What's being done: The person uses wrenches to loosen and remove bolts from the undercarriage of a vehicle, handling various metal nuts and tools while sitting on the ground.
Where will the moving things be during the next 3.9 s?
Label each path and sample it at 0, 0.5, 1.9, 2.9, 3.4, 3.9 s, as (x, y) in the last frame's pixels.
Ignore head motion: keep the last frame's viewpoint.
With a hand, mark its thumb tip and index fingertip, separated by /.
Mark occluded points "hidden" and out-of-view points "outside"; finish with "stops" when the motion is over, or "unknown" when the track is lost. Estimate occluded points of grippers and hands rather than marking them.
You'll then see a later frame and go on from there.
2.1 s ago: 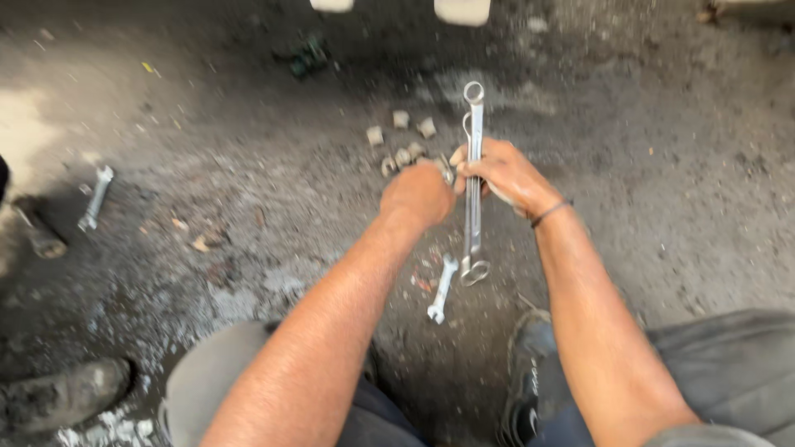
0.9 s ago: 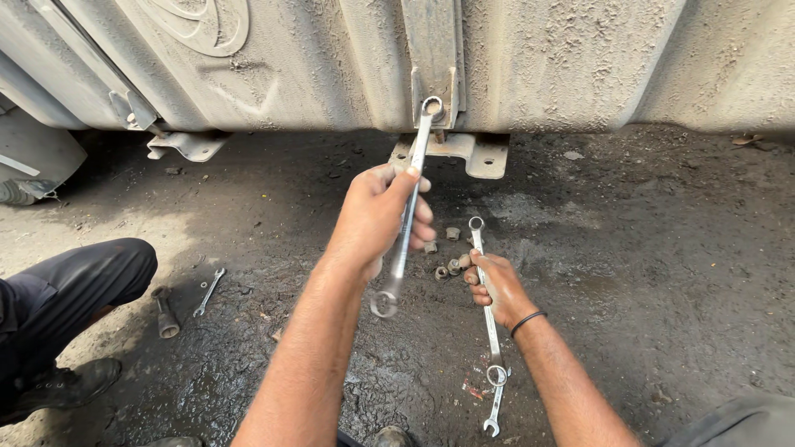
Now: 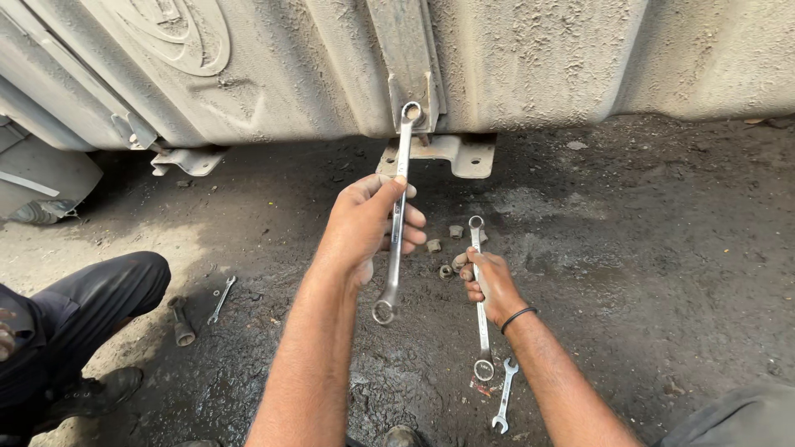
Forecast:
long silver double-ended ring wrench: (399, 214) (388, 160) (432, 206) (391, 217) (377, 208) (389, 211)
silver double-ended offset ring wrench: (481, 298) (483, 295) (481, 310) (479, 318) (457, 301) (456, 254)
left hand: (400, 179)/(413, 193) (388, 149)/(393, 150) (438, 213)/(434, 199) (392, 230)/(394, 206) (390, 228)/(400, 216) (396, 191)/(392, 158)
right hand: (470, 250)/(461, 263) (475, 247)/(465, 258) (474, 263)/(467, 270) (468, 272)/(462, 284) (443, 257)/(429, 270) (445, 222)/(435, 228)

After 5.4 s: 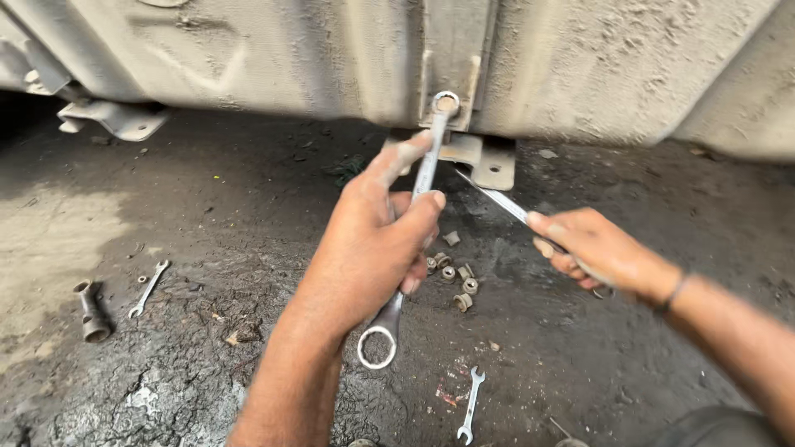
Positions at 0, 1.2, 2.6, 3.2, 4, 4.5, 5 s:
long silver double-ended ring wrench: (414, 226) (430, 208) (427, 216) (436, 217) (431, 218) stops
silver double-ended offset ring wrench: (532, 223) (435, 230) (363, 207) (510, 252) (430, 245) (394, 220) (361, 218)
left hand: (442, 203)/(432, 142) (460, 199)/(441, 149) (456, 197)/(436, 145) (463, 195)/(452, 143) (455, 192)/(443, 134) (457, 200)/(445, 144) (451, 206)/(438, 147)
right hand: (536, 217)/(545, 255) (407, 274)/(398, 258) (345, 199)/(341, 224) (511, 252)/(516, 288) (401, 249)/(391, 247) (374, 264)/(362, 276) (345, 253)/(340, 272)

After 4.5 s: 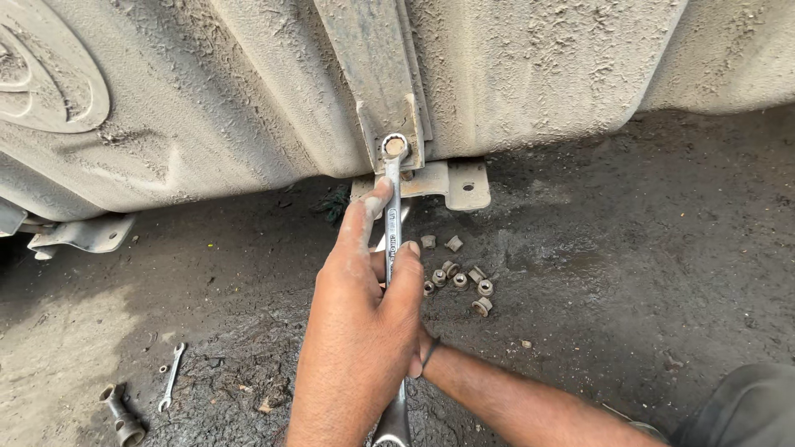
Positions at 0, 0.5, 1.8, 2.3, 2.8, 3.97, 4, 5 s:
long silver double-ended ring wrench: (393, 273) (393, 270) (401, 245) (384, 246) (385, 260) (425, 259) (428, 262) (451, 259)
silver double-ended offset ring wrench: (376, 252) (339, 264) (493, 247) (482, 255) (473, 262) (348, 256) (349, 259) (512, 278)
left hand: (413, 252)/(389, 187) (412, 253)/(384, 189) (408, 250)/(390, 252) (387, 311)/(363, 241) (398, 330)/(369, 252) (450, 353)/(409, 257) (451, 352)/(410, 256) (471, 365)/(437, 261)
right hand: (367, 305)/(360, 318) (332, 307)/(333, 326) (492, 253)/(497, 278) (480, 256)/(473, 270) (468, 260)/(464, 279) (343, 257)/(350, 258) (344, 258)/(351, 259) (508, 287)/(519, 314)

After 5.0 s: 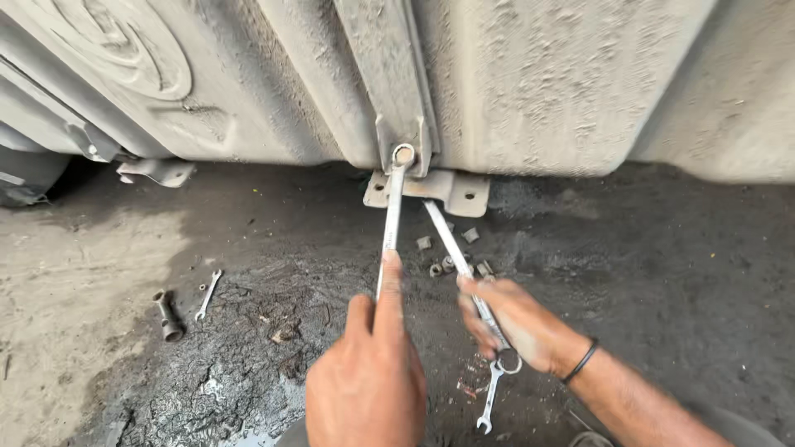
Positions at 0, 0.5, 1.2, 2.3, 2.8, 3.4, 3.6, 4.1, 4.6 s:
long silver double-ended ring wrench: (389, 251) (361, 255) (365, 259) (355, 242) (374, 261) (376, 258) (373, 260) stops
silver double-ended offset ring wrench: (467, 274) (398, 286) (349, 268) (354, 248) (448, 280) (416, 271) (406, 273) (392, 276) (378, 269)
left hand: (389, 342)/(373, 251) (379, 351)/(355, 264) (362, 332)/(350, 267) (357, 318)/(348, 240) (375, 326)/(363, 257) (396, 324)/(366, 256) (389, 327)/(361, 252) (383, 343)/(359, 256) (375, 338)/(358, 255)
right hand: (460, 282)/(467, 307) (389, 280)/(387, 291) (326, 272)/(339, 263) (339, 314)/(308, 292) (451, 294)/(445, 313) (412, 298)/(400, 304) (393, 303)/(384, 303) (372, 301)/(370, 291) (354, 296)/(356, 284)

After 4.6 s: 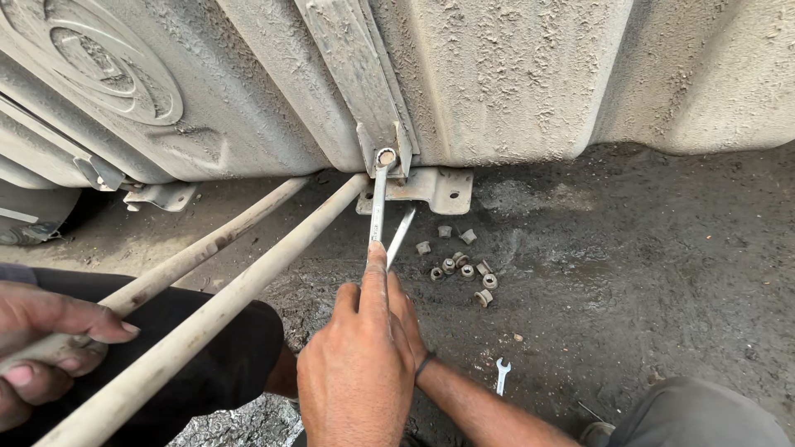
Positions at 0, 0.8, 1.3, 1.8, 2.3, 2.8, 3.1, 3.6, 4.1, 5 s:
silver double-ended offset ring wrench: (386, 264) (382, 257) (356, 251) (330, 238) (347, 257) (395, 276) (377, 268) (392, 263) (377, 266) (508, 248)
left hand: (384, 319)/(365, 244) (375, 319)/(360, 252) (373, 330)/(359, 247) (373, 333)/(360, 254) (372, 325)/(360, 263) (368, 324)/(355, 251) (369, 327)/(358, 254) (368, 334)/(356, 252) (364, 338)/(356, 261) (368, 327)/(357, 253)
right hand: (365, 290)/(367, 280) (363, 277)/(357, 282) (337, 271)/(335, 274) (312, 247)/(318, 247) (328, 276)/(331, 269) (382, 292)/(379, 293) (361, 279)/(361, 274) (377, 270)/(377, 269) (363, 276)/(362, 274) (500, 243)/(505, 267)

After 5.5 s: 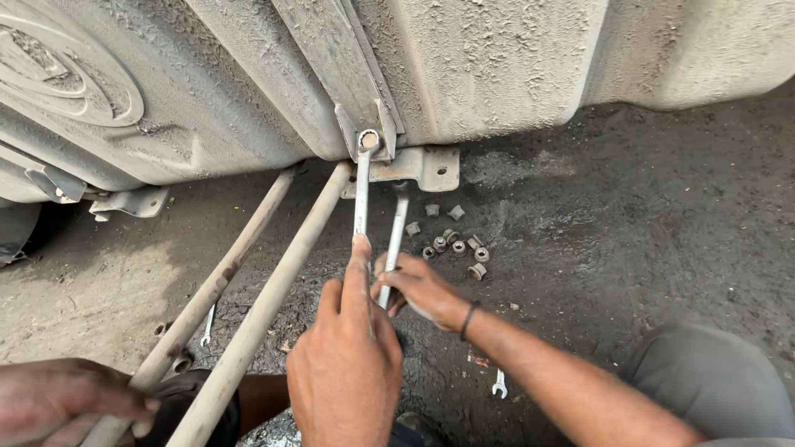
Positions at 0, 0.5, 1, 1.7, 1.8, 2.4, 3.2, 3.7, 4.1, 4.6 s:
silver double-ended offset ring wrench: (391, 258) (362, 238) (453, 256) (393, 257) (377, 250) (371, 246) (346, 242) (385, 251) (494, 237) (477, 230)
left hand: (372, 312)/(349, 239) (375, 316)/(355, 244) (367, 321)/(350, 241) (363, 316)/(345, 244) (365, 320)/(348, 238) (367, 328)/(350, 244) (368, 332)/(349, 245) (372, 306)/(358, 242) (376, 325)/(359, 248) (383, 315)/(359, 243)
right hand: (384, 273)/(378, 278) (353, 250)/(343, 255) (435, 267)/(426, 270) (388, 266)/(380, 272) (371, 258)/(364, 256) (362, 254)/(361, 247) (337, 236)/(337, 234) (356, 281)/(344, 301) (500, 238)/(495, 258) (483, 237)/(487, 254)

